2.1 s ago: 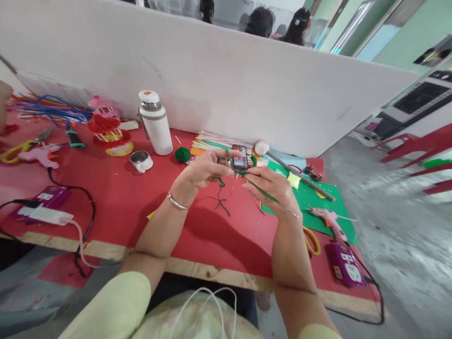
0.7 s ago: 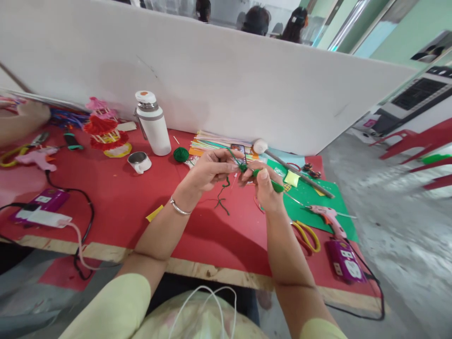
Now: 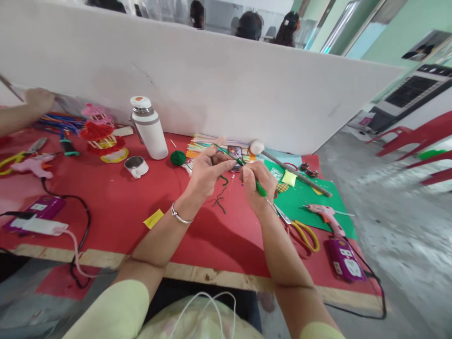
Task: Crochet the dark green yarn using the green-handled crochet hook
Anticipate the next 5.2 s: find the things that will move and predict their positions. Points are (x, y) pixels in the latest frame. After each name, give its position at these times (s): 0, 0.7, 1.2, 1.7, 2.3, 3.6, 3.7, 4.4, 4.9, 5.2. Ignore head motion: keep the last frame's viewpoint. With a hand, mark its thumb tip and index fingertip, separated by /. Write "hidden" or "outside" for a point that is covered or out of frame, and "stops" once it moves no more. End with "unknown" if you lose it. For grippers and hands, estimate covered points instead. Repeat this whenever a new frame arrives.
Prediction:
green-handled crochet hook: (258, 187) (262, 173) (264, 173) (264, 174) (265, 173) (265, 176) (265, 176) (260, 180) (255, 183) (258, 178)
left hand: (239, 163)/(231, 139) (241, 166)/(235, 143) (243, 166)/(232, 139) (240, 168)/(228, 135) (239, 167)/(231, 138) (237, 158)/(229, 140) (237, 158)/(228, 138) (241, 165)/(218, 130) (241, 162)/(232, 143) (237, 164)/(233, 147)
right hand: (246, 168)/(240, 175) (265, 160)/(243, 173) (263, 157)/(243, 171) (253, 160)/(241, 170) (258, 156)/(242, 170) (256, 159)/(240, 168) (255, 160)/(240, 168) (248, 162)/(239, 173) (244, 172)/(236, 171) (254, 175)/(237, 171)

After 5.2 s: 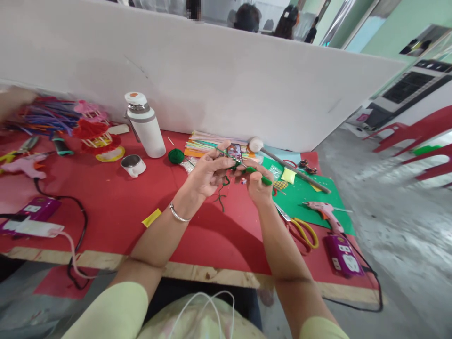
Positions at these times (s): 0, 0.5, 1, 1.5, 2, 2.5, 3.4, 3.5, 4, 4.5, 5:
green-handled crochet hook: (258, 176) (264, 175) (263, 177) (266, 176) (258, 180) (248, 180) (254, 176) (254, 175) (255, 170) (257, 174) (260, 168)
left hand: (236, 162)/(232, 145) (235, 164)/(232, 146) (236, 166)/(234, 144) (238, 162)/(231, 138) (243, 164)/(235, 147) (238, 160)/(232, 141) (231, 157)/(220, 131) (231, 156)/(220, 131) (229, 153)/(214, 129) (228, 152)/(216, 132) (229, 152)/(219, 135)
right hand: (254, 173)/(236, 170) (256, 175)/(240, 169) (252, 179)/(239, 168) (253, 168)/(241, 168) (240, 175)/(243, 168) (235, 178)/(238, 166) (241, 169)/(239, 179) (240, 170)/(239, 180) (247, 172)/(245, 168) (247, 174)/(243, 172) (253, 166)/(252, 165)

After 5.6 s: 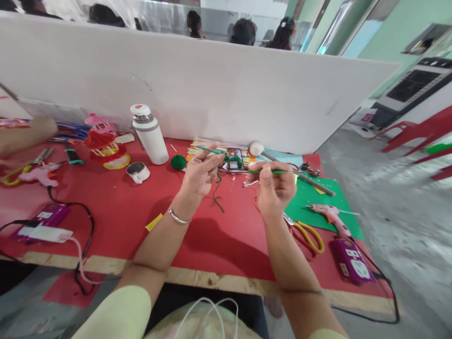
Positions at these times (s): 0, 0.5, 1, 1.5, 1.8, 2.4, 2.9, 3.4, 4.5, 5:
green-handled crochet hook: (268, 171) (262, 169) (261, 168) (260, 169) (260, 170) (257, 171) (258, 171) (258, 172) (256, 172) (252, 178)
right hand: (265, 169)/(266, 169) (262, 171)/(261, 161) (259, 171)/(259, 163) (259, 173)/(259, 165) (258, 173)/(256, 166) (255, 175)/(251, 168) (257, 174)/(254, 168) (257, 173)/(255, 167) (253, 175)/(250, 168) (244, 173)/(245, 166)

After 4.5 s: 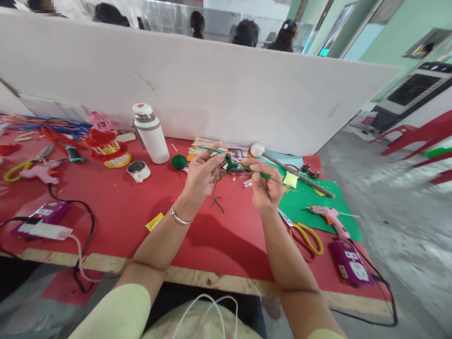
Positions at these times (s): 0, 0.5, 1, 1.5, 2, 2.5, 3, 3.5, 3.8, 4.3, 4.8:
green-handled crochet hook: (257, 172) (253, 179) (256, 180) (248, 179) (248, 186) (260, 179) (253, 184) (258, 181) (260, 181) (263, 182) (259, 179)
dark green crochet piece: (230, 165) (233, 169) (233, 172) (232, 168) (233, 171) (237, 169) (235, 170) (235, 170) (236, 172) (236, 174) (235, 169)
left hand: (227, 154)/(223, 143) (231, 158)/(225, 142) (235, 162)/(227, 139) (231, 159)/(225, 139) (234, 163)/(230, 144) (239, 168)/(230, 143) (240, 170)/(225, 140) (235, 170)/(233, 151) (233, 172)/(232, 152) (234, 173)/(233, 151) (232, 165)/(227, 146)
right hand: (255, 175)/(252, 169) (246, 174)/(247, 167) (250, 180)/(237, 183) (235, 176)/(234, 175) (236, 185)/(232, 185) (247, 169)/(238, 177) (240, 173)/(237, 181) (248, 179)/(237, 179) (249, 181)/(239, 177) (248, 183)/(240, 177) (250, 171)/(239, 175)

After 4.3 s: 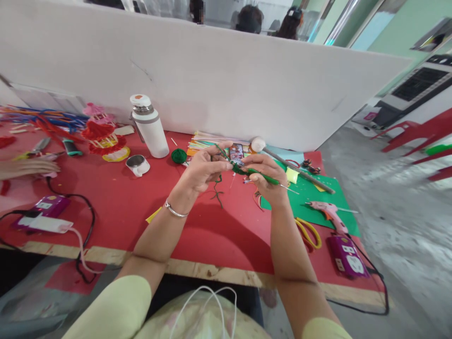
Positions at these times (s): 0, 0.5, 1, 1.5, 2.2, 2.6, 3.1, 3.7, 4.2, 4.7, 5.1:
green-handled crochet hook: (265, 177) (261, 174) (265, 176) (267, 176) (264, 174) (265, 175) (259, 180) (265, 173) (267, 176) (268, 177) (254, 185)
left hand: (235, 167)/(235, 145) (233, 160)/(228, 140) (235, 163)/(230, 138) (236, 160)/(226, 134) (235, 155)/(220, 129) (241, 165)/(218, 130) (236, 155)/(222, 135) (236, 173)/(236, 145) (234, 172)/(235, 147) (234, 169)/(232, 145) (232, 160)/(225, 140)
right hand: (250, 178)/(242, 172) (253, 166)/(241, 170) (255, 165)/(242, 169) (256, 162)/(241, 168) (257, 160)/(242, 168) (256, 161)/(242, 169) (246, 164)/(238, 169) (256, 163)/(247, 173) (252, 168)/(244, 177) (254, 166)/(243, 174) (239, 174)/(235, 172)

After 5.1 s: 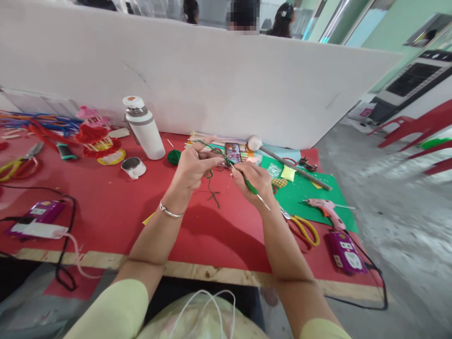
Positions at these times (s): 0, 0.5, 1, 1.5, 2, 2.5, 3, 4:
green-handled crochet hook: (249, 185) (239, 185) (249, 180) (253, 186) (257, 197) (271, 203) (256, 203) (250, 207)
dark green crochet piece: (227, 163) (225, 164) (226, 168) (228, 177) (226, 178) (224, 190) (230, 186) (229, 187)
left hand: (226, 160)/(219, 140) (225, 159)/(215, 135) (223, 167)/(224, 142) (226, 179)/(232, 155) (221, 181)/(227, 152) (217, 191)/(230, 160) (226, 185)/(228, 156) (225, 186)/(231, 159)
right hand: (234, 173)/(229, 172) (226, 176)/(225, 170) (234, 181)/(227, 174) (240, 193)/(232, 180) (240, 196)/(229, 184) (244, 196)/(232, 198) (245, 186)/(230, 190) (240, 202)/(229, 194)

